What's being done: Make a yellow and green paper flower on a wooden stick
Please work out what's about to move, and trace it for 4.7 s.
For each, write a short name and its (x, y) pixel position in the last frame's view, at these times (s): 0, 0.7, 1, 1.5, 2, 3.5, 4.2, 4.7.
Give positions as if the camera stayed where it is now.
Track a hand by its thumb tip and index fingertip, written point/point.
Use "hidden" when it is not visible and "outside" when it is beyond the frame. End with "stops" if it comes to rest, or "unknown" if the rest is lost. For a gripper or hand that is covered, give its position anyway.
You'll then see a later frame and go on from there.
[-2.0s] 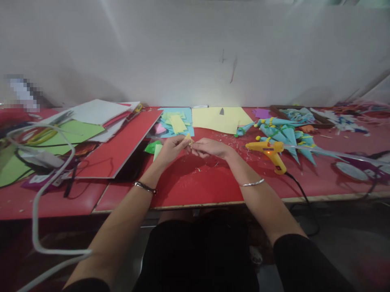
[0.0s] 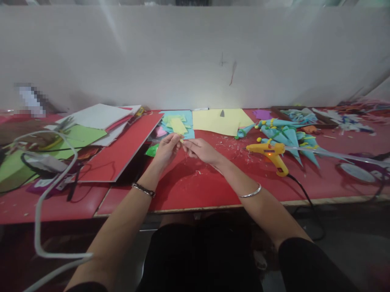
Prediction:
thin wooden stick: (204, 158) (199, 155) (199, 162) (196, 167) (196, 166) hidden hidden hidden
yellow fringed paper piece: (182, 140) (180, 139) (179, 141) (175, 146) (176, 145) (183, 134) (184, 138) (185, 138)
left hand: (180, 135)/(182, 139) (177, 131)/(179, 135) (176, 131)/(178, 137) (167, 131)/(173, 146) (172, 131)/(175, 141) (181, 138)/(182, 132) (180, 140)/(181, 132) (187, 142)/(183, 133)
right hand: (184, 141)/(187, 152) (182, 143)/(183, 149) (180, 142)/(182, 152) (177, 147)/(181, 158) (178, 147)/(177, 156) (188, 140)/(188, 138) (189, 142)/(183, 140) (189, 141)/(187, 143)

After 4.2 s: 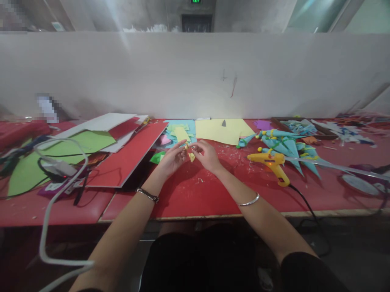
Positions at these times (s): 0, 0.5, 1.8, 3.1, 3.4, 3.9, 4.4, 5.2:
yellow fringed paper piece: (188, 146) (189, 146) (191, 147) (194, 146) (204, 143) stops
left hand: (184, 148)/(185, 141) (191, 150)/(187, 141) (189, 149)/(190, 145) (181, 147)/(184, 145) (191, 157)/(191, 151) (194, 161)/(192, 158) (190, 152)/(191, 154) (193, 161)/(192, 152)
right hand: (193, 150)/(187, 148) (193, 150)/(190, 151) (194, 149)/(192, 151) (197, 148)/(196, 150) (207, 144)/(205, 147) (208, 146)/(203, 145) (199, 150)/(192, 147) (194, 161)/(196, 162)

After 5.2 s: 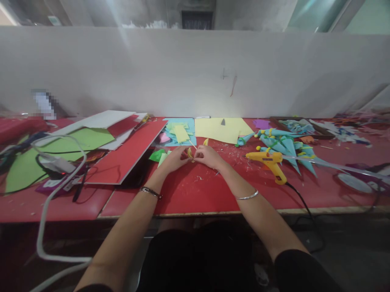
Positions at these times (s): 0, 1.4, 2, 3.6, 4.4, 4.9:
yellow hot glue gun: (269, 160) (269, 160) (269, 160) (269, 160) (233, 141) (232, 142)
left hand: (192, 159)/(191, 150) (182, 156)/(187, 148) (181, 150)/(185, 145) (185, 155)/(188, 156) (192, 152)/(189, 158) (194, 150)/(190, 158)
right hand: (193, 159)/(195, 160) (195, 157)/(196, 160) (197, 156)/(197, 158) (266, 170)/(273, 167) (222, 149)/(230, 146) (226, 148)/(230, 145)

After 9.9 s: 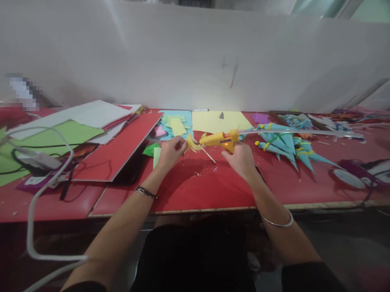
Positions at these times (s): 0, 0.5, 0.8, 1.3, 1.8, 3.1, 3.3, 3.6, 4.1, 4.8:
yellow fringed paper piece: (193, 144) (192, 145) (192, 145) (193, 150) (193, 150) (191, 153) stops
yellow hot glue gun: (224, 140) (224, 141) (227, 138) (240, 135) (239, 138) (246, 139) stops
left hand: (186, 143)/(185, 149) (186, 143)/(184, 149) (187, 144)/(184, 150) (186, 148)/(185, 152) (185, 149)/(184, 152) stops
right hand: (225, 150)/(226, 148) (226, 151)/(227, 147) (224, 146)/(230, 141) (238, 145)/(238, 138) (236, 149)/(240, 143) unknown

